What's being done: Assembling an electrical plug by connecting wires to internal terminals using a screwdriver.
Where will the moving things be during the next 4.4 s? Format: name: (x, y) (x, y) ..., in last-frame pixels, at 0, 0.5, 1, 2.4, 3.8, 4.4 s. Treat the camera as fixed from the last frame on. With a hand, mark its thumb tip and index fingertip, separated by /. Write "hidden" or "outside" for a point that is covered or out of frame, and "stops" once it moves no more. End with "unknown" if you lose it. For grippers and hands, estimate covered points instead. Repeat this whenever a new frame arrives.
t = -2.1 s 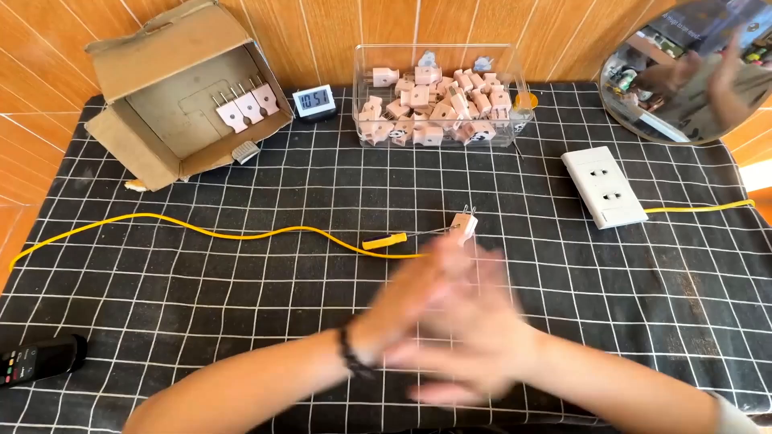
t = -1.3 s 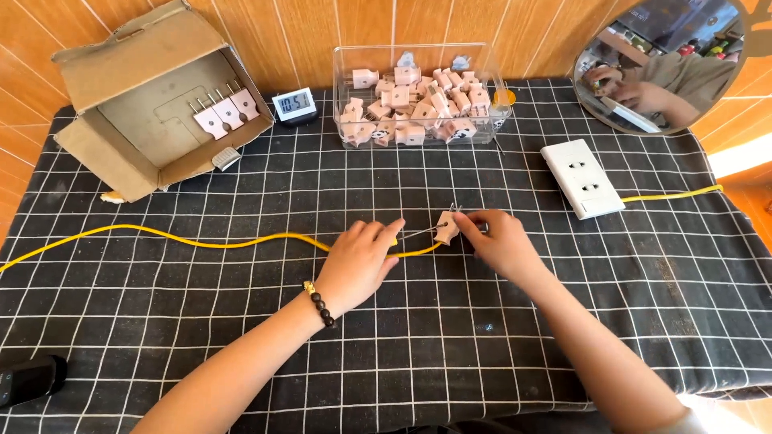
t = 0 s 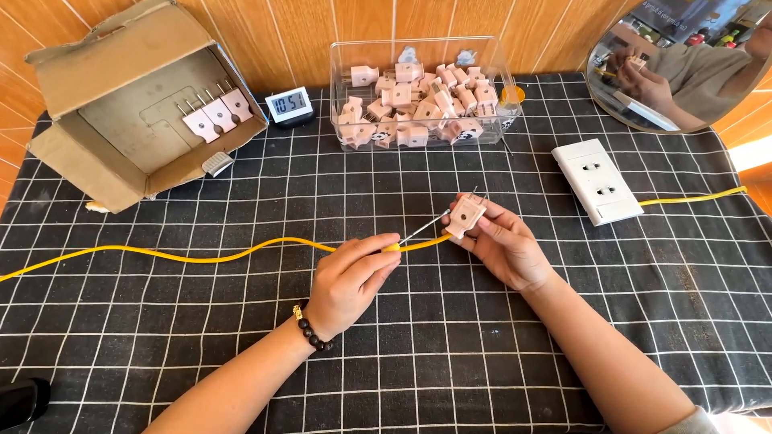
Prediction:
pink plug cover half: (464, 216) (463, 219) (458, 217) (449, 227) stops
metal plug prong with terminal: (474, 190) (472, 194) (465, 196) (455, 202) (460, 200) (464, 200)
metal plug prong with terminal: (485, 197) (483, 198) (472, 200) (459, 206) (463, 204) (467, 205)
left hand: (392, 259)/(400, 255) (398, 257)/(406, 252) (381, 241)/(390, 234) (378, 236)/(382, 217) (385, 240)/(392, 217) (381, 232)/(388, 227)
right hand: (480, 220)/(457, 194) (480, 223)/(459, 197) (467, 227)/(464, 198) (459, 230)/(456, 207) stops

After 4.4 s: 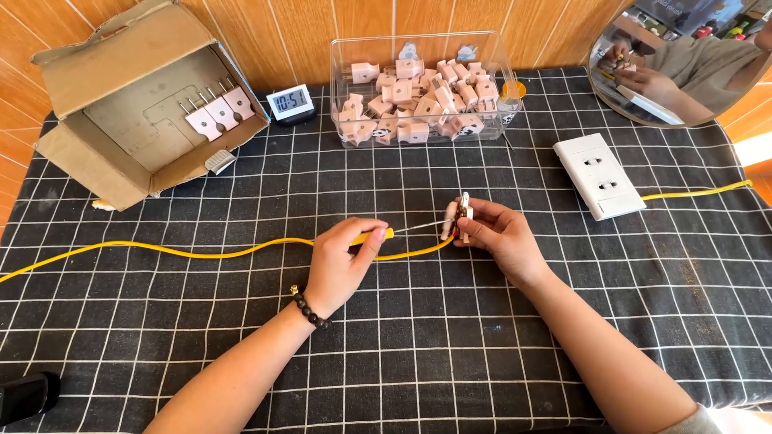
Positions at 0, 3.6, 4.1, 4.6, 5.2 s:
yellow-handled screwdriver: (387, 234) (394, 255) (396, 255) (394, 249) (398, 257)
pink plug base half: (466, 222) (504, 164) stops
pink plug cover half: (449, 221) (431, 225) (431, 225) (431, 225) (462, 180)
metal plug prong with terminal: (464, 197) (435, 179) stops
metal plug prong with terminal: (467, 201) (441, 180) stops
left hand: (381, 229)/(388, 224) (389, 257)/(395, 244) stops

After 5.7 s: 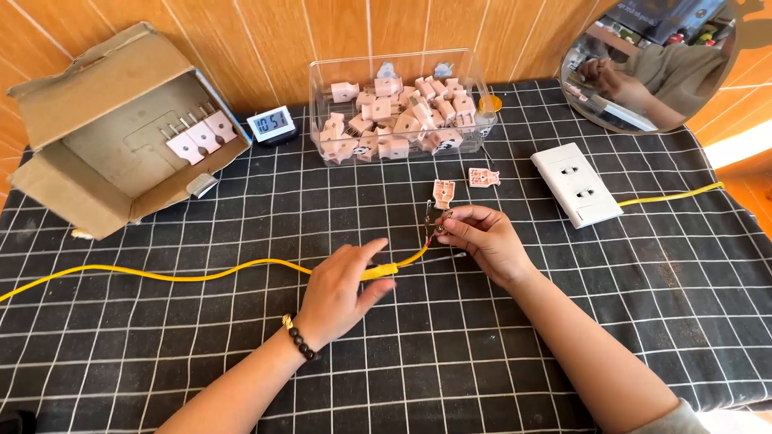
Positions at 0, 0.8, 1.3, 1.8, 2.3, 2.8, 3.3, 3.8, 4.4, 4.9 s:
yellow-handled screwdriver: (388, 269) (378, 249) (373, 250) (373, 253) (390, 285) (397, 294) (372, 259) (374, 257) (371, 253) (388, 289)
metal plug prong with terminal: (440, 221) (440, 226) (439, 226) (439, 226) (444, 220) (443, 227) (443, 230) (442, 227) (442, 230) (445, 237)
metal plug prong with terminal: (429, 215) (435, 217) (434, 215) (436, 215) (437, 225) (430, 241) stops
left hand: (390, 279)/(390, 249) (371, 259)/(384, 243) (364, 251)/(374, 243) (378, 256)/(376, 245) (382, 281)/(387, 270) (386, 286)/(393, 275) (374, 263)/(375, 249) (366, 259)/(379, 245) (370, 255)/(375, 239) (383, 285)/(386, 271)

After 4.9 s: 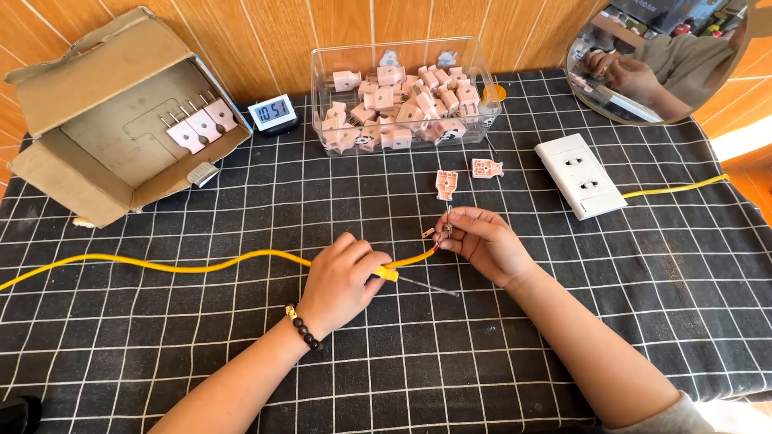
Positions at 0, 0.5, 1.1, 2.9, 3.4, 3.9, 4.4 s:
yellow-handled screwdriver: (391, 275) (361, 231) (343, 232) stops
pink plug base half: (486, 169) (486, 169) (486, 169) (486, 169) (486, 169) (486, 169) (483, 187)
metal plug prong with terminal: (448, 224) (463, 213) (464, 209) (455, 209) (424, 247) (420, 246) (418, 242)
left hand: (384, 273)/(387, 260) (365, 242)/(358, 229) (77, 223)/(59, 219) unknown
right hand: (453, 213)/(443, 218) (468, 201)/(460, 206) (467, 206)/(461, 209) (460, 205)/(455, 206) (429, 245)/(423, 227) (452, 216)/(448, 193) (479, 203)/(490, 177)

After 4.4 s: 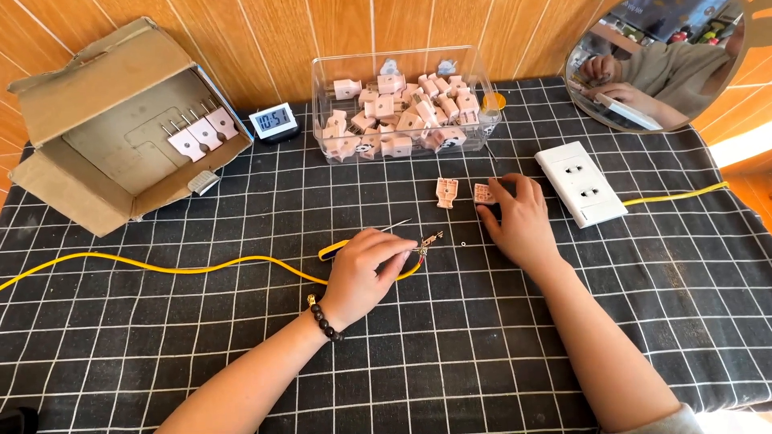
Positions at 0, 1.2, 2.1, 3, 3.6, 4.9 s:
yellow-handled screwdriver: (344, 246) (344, 246) (344, 246) (357, 201) (405, 238) (405, 240)
pink plug base half: (485, 194) (440, 260) (439, 261) (483, 212) (480, 216) (473, 223)
metal plug prong with terminal: (420, 251) (425, 258) (426, 258) (471, 201) (466, 206) (461, 212)
left hand: (405, 252)/(417, 246) (407, 255)/(419, 252) (405, 253)/(414, 256) (335, 214)/(347, 197) (397, 248)/(406, 233) (399, 252)/(407, 237)
right hand: (481, 210)/(492, 184) (419, 268)/(423, 279) (423, 266)/(423, 279) (467, 211)/(459, 206) (468, 216)/(464, 208) (463, 224)/(462, 211)

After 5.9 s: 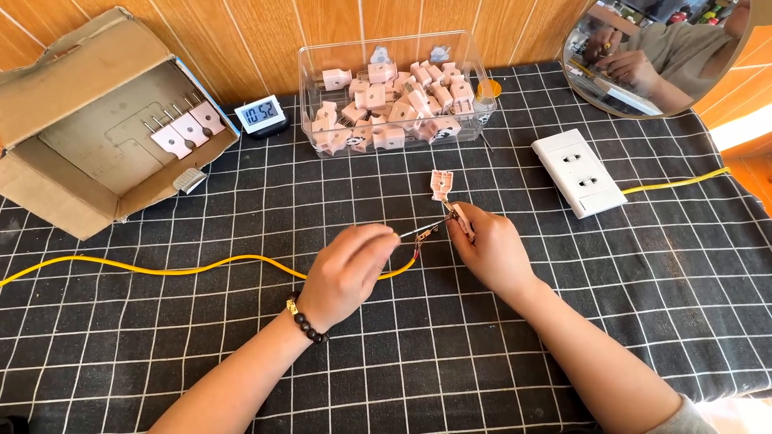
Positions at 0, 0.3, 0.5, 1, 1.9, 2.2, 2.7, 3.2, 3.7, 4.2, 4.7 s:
yellow-handled screwdriver: (402, 236) (399, 240) (386, 228) (372, 232) (391, 274) (395, 274) (384, 254) (395, 238) stops
pink plug base half: (462, 221) (462, 222) (473, 204) (462, 203) (432, 259) (428, 260) (434, 237) (464, 203) (462, 205) (459, 214) (459, 213)
metal plug prong with terminal: (450, 210) (449, 212) (464, 198) (450, 220) (422, 262) (418, 265) (427, 235) (455, 198) (453, 200) (447, 206) (447, 205)
metal plug prong with terminal: (426, 234) (426, 234) (426, 234) (433, 214) (415, 248) (413, 250) (432, 230) (465, 195) (462, 197) (453, 204) (453, 204)
left hand: (386, 248)/(397, 236) (385, 251)/(401, 241) (376, 234)/(386, 223) (385, 237)/(388, 229) (404, 260)/(412, 257) (402, 262)/(411, 259) (391, 252)/(394, 226) (389, 251)/(390, 237) (391, 254)/(394, 249) (387, 247)/(390, 237) (391, 248)/(395, 240)
right hand: (453, 224)/(450, 211) (452, 225)/(450, 215) (456, 204)/(452, 221) (465, 195)/(446, 206) (432, 239)/(432, 274) (425, 249)/(432, 276) (429, 241)/(434, 263) (455, 209)/(453, 224) (455, 212)/(452, 228) (454, 219)/(454, 216) (454, 221)/(453, 213)

